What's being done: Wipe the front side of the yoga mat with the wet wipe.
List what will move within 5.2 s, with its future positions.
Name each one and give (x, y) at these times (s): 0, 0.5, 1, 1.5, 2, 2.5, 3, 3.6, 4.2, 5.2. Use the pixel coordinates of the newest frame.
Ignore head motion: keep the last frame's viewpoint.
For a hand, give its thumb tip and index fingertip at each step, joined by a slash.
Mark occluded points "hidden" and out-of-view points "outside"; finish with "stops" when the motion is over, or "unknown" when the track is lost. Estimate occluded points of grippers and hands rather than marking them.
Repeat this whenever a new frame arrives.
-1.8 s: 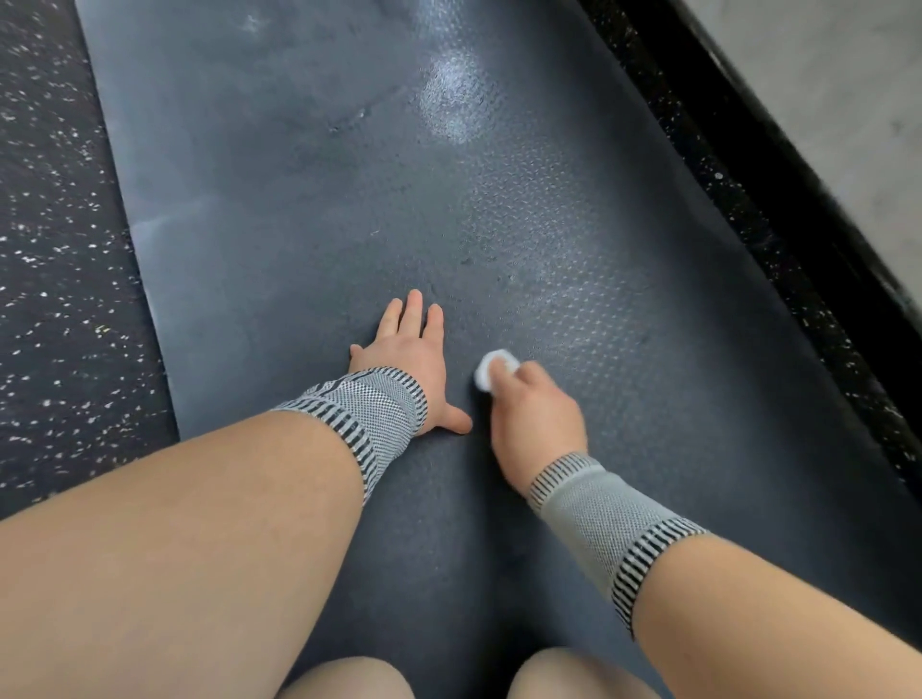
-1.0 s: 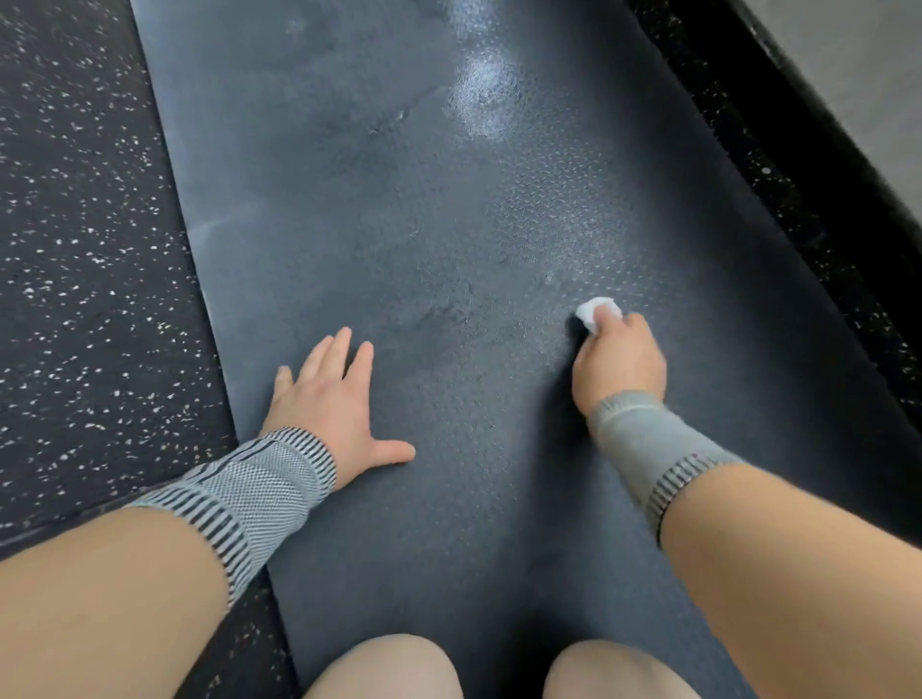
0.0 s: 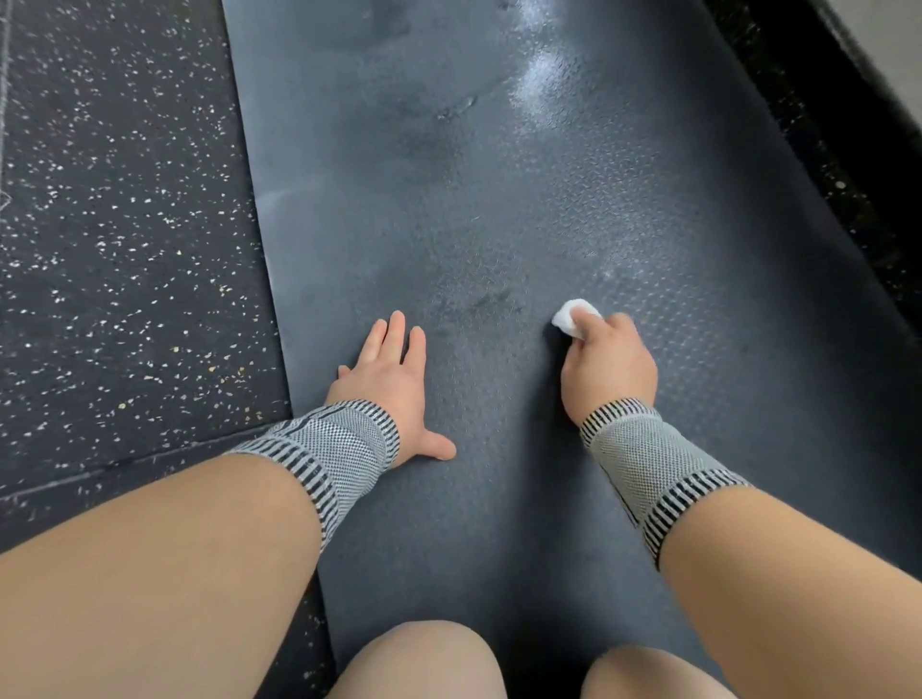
crumpled white wet wipe: (575, 317) (592, 360) (546, 326) (501, 330) (318, 386) (306, 354) (314, 365) (330, 326) (299, 305) (461, 277)
left hand: (453, 451)/(414, 322) (454, 451)/(415, 322) (455, 447)/(416, 321) (338, 470)/(299, 343) (338, 472)/(299, 341) (339, 471)/(299, 340) (308, 358)/(282, 333) (323, 327)/(324, 314) (279, 315)/(292, 300) (457, 273)/(459, 288)
right hand: (587, 341)/(575, 325) (595, 381)/(591, 369) (547, 357)/(539, 338) (505, 363)/(497, 343) (325, 426)/(309, 391) (323, 391)/(310, 355) (455, 392)/(470, 348) stops

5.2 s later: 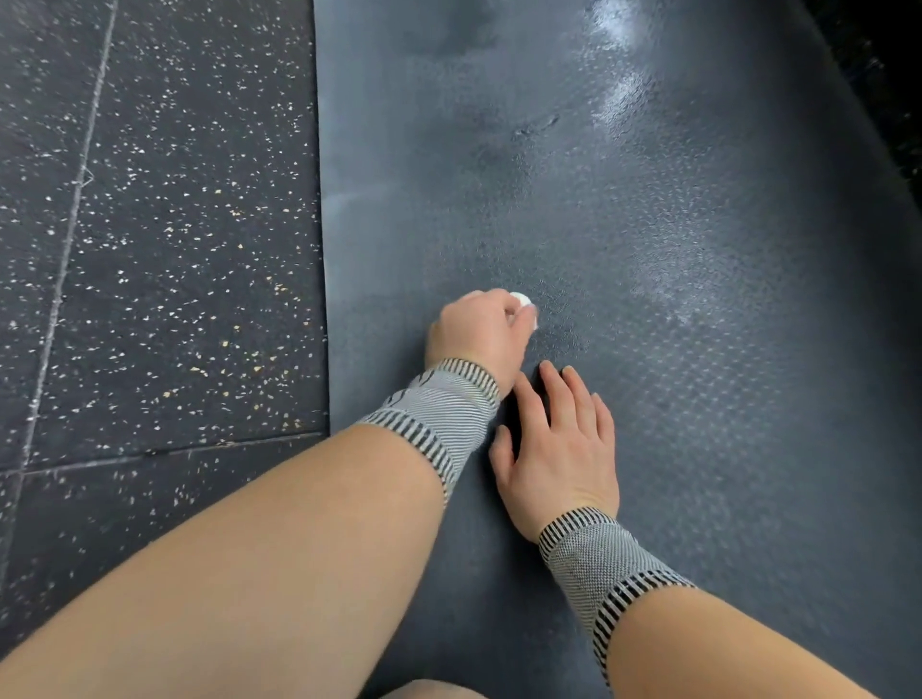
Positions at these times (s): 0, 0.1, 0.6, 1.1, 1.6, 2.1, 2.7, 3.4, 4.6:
crumpled white wet wipe: (521, 304) (507, 314) (481, 326) (604, 294) (488, 301) (499, 348) (574, 333) (634, 304) (633, 300)
left hand: (519, 301)/(518, 315) (479, 308)/(484, 312) (449, 345)/(440, 318) (448, 350)/(455, 313) (442, 348)/(447, 309) (445, 343)/(447, 308) (452, 346)/(457, 309) (454, 350)/(455, 315) (587, 335)/(589, 302)
right hand: (504, 429)/(526, 380) (506, 429)/(525, 383) (483, 341)/(488, 304) (612, 296)/(618, 294) (491, 320)/(481, 304) (506, 357)/(501, 356) (586, 335)/(581, 327) (640, 318)/(645, 302) (644, 326)/(630, 304)

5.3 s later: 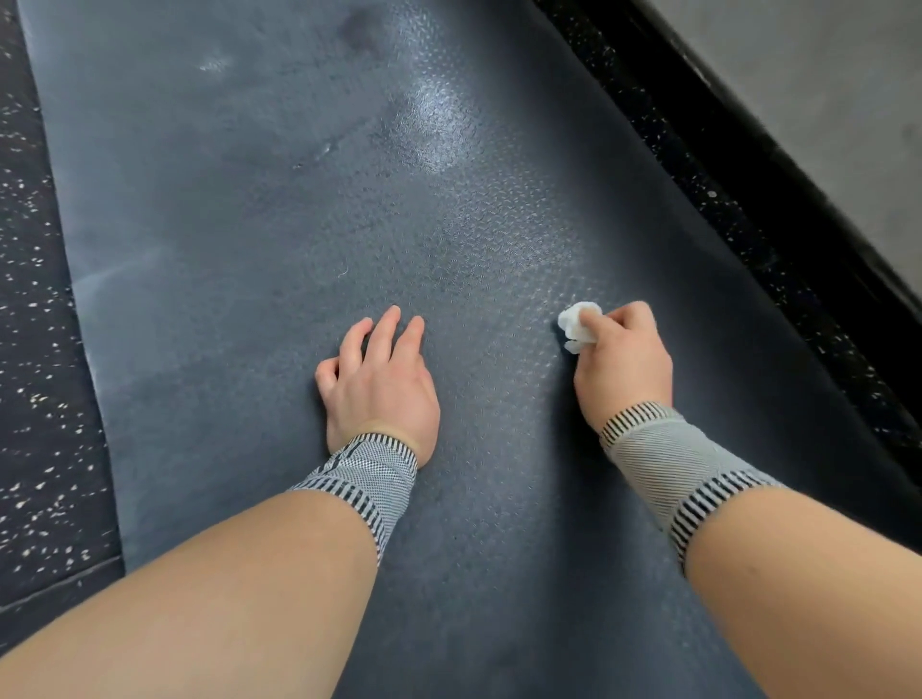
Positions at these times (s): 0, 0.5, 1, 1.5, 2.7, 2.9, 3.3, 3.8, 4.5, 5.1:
crumpled white wet wipe: (576, 324) (553, 283) (542, 281) (694, 239) (634, 342) (656, 312) (585, 255) (553, 243) (631, 192) (551, 235)
left hand: (407, 356)/(408, 320) (405, 358)/(407, 323) (504, 324)/(504, 280) (523, 322)/(522, 285) (520, 323)/(518, 289) (518, 324)/(517, 290) (518, 324)/(510, 286) (518, 326)/(503, 284) (520, 323)/(507, 283) (517, 324)/(511, 285)
right hand: (592, 340)/(581, 314) (567, 299)/(555, 273) (552, 295)/(547, 283) (697, 251)/(694, 235) (634, 362)/(624, 352) (673, 323)/(666, 316) (591, 266)/(584, 265) (565, 261)/(549, 258) (645, 212)/(637, 203) (552, 258)/(536, 247)

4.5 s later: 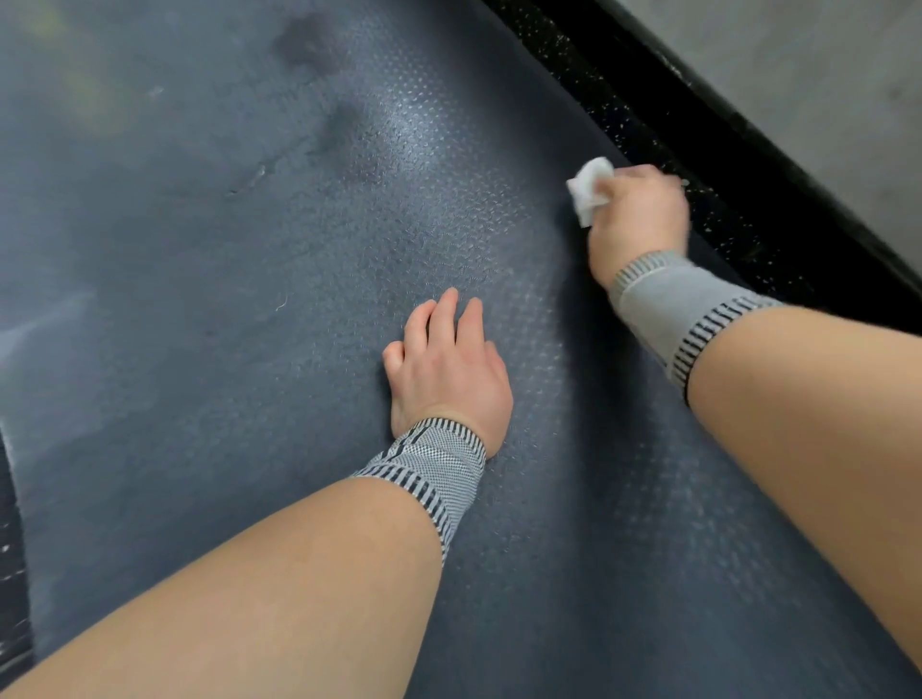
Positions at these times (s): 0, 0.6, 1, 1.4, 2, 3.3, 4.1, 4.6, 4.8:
crumpled white wet wipe: (591, 189) (507, 244) (508, 235) (397, 300) (353, 314) (241, 353) (151, 367) (188, 310) (188, 317)
left hand: (480, 343)/(464, 299) (475, 345)/(467, 301) (354, 380)/(336, 338) (358, 381)/(337, 337) (351, 378)/(325, 315) (206, 396)/(216, 375) (150, 413)/(155, 379) (206, 346)/(210, 325) (180, 357)/(185, 318)
right hand: (608, 209)/(599, 200) (510, 269)/(494, 257) (517, 268)/(497, 243) (403, 335)/(372, 323) (378, 339)/(372, 330) (334, 364)/(341, 321) (332, 365)/(343, 326) stops

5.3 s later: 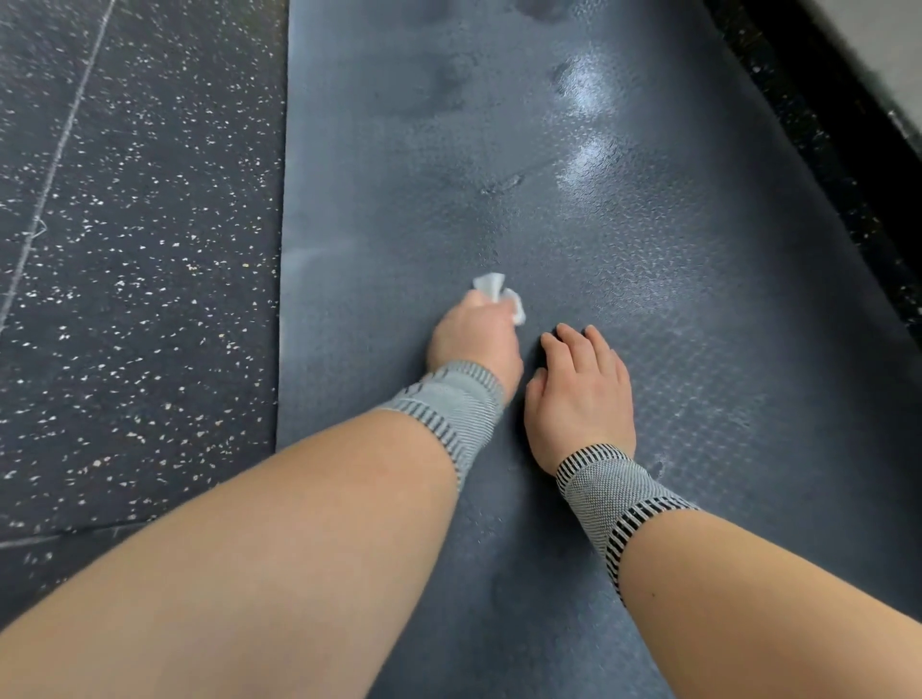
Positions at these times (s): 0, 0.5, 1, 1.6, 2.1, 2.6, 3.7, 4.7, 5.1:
crumpled white wet wipe: (498, 295) (370, 273) (377, 268) (528, 280) (526, 286) (584, 268) (674, 278) (754, 260) (836, 271)
left hand: (497, 321)/(504, 321) (368, 307)/(365, 292) (365, 297)/(359, 290) (529, 289)/(522, 302) (478, 314)/(480, 282) (484, 325)/(498, 294) (478, 328)/(494, 300) (614, 311)/(627, 280) (615, 310)/(625, 277)
right hand: (541, 370)/(550, 337) (539, 369)/(550, 337) (540, 369)/(549, 337) (538, 368)/(557, 328) (521, 315)/(526, 268) (580, 316)/(565, 280) (680, 292)/(685, 292) (745, 307)/(743, 270) (836, 302)/(843, 279)

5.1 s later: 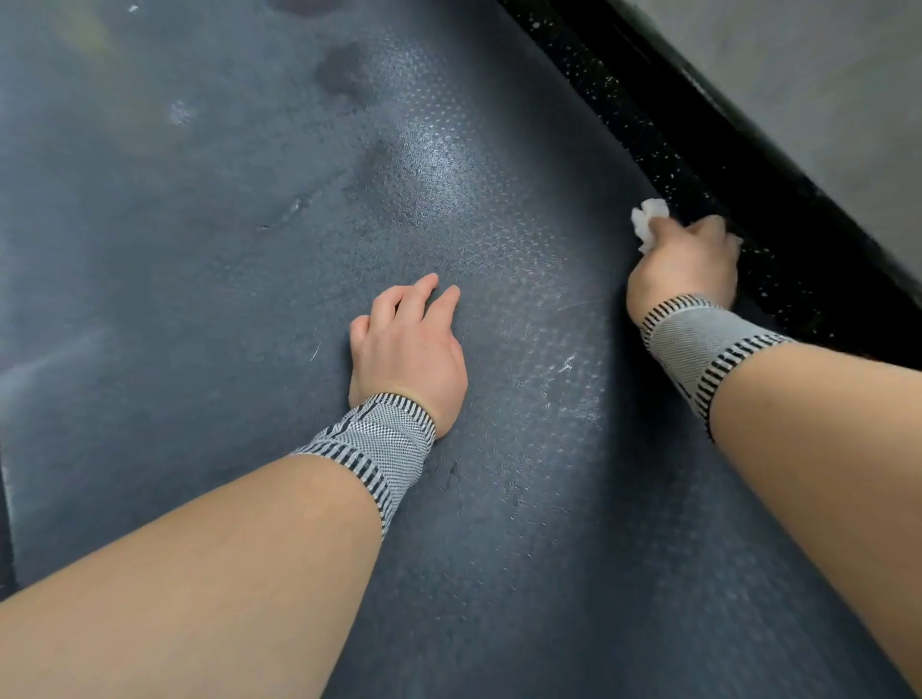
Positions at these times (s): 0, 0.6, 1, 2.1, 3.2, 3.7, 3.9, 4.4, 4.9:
crumpled white wet wipe: (650, 222) (596, 209) (582, 214) (597, 197) (552, 158) (518, 162) (495, 180) (439, 177) (411, 253)
left hand: (439, 326)/(445, 284) (440, 337)/(444, 294) (404, 270)/(401, 232) (408, 284)/(397, 244) (407, 299)/(396, 250) (414, 300)/(403, 250) (417, 301)/(405, 251) (420, 297)/(407, 247) (387, 280)/(375, 234)
right hand: (658, 254)/(660, 227) (602, 244)/(603, 227) (582, 243)/(593, 224) (614, 210)/(613, 196) (558, 182)/(560, 162) (532, 185)/(524, 167) (519, 184)/(508, 171) (470, 187)/(451, 176) (442, 265)/(429, 253)

